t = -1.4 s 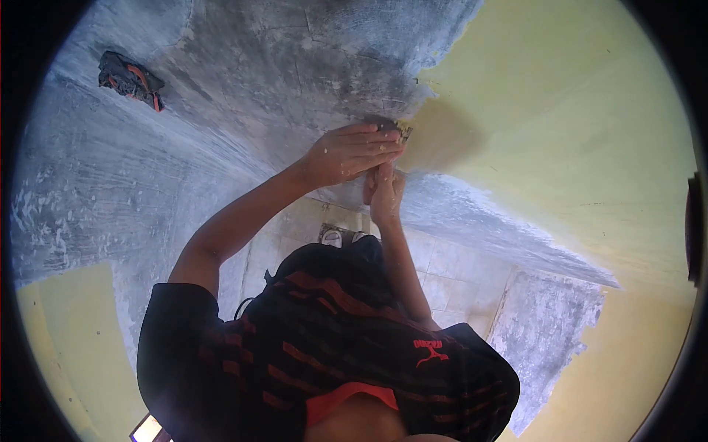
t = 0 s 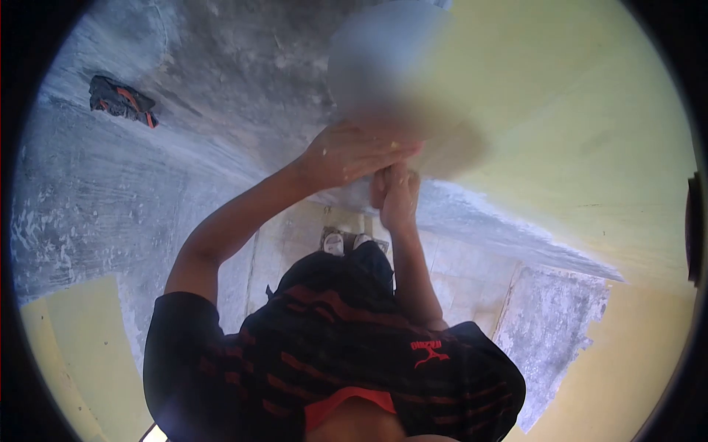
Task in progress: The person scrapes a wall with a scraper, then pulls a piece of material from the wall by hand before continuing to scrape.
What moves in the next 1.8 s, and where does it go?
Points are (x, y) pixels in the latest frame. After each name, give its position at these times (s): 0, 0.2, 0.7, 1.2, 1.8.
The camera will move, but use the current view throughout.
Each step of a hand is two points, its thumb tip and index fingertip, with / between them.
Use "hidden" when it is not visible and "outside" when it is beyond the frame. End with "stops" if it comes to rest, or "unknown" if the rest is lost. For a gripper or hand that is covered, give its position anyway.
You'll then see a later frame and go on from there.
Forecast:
metal paint scraper: (399, 158) (390, 155) (390, 146) stops
left hand: (387, 157)/(409, 152) (380, 170)/(396, 166) (383, 168)/(397, 163) (384, 169)/(397, 164) (388, 171)/(402, 163)
right hand: (400, 158)/(383, 190) (391, 171)/(374, 206) (388, 170)/(371, 204) (391, 168)/(374, 202) (394, 167)/(381, 203)

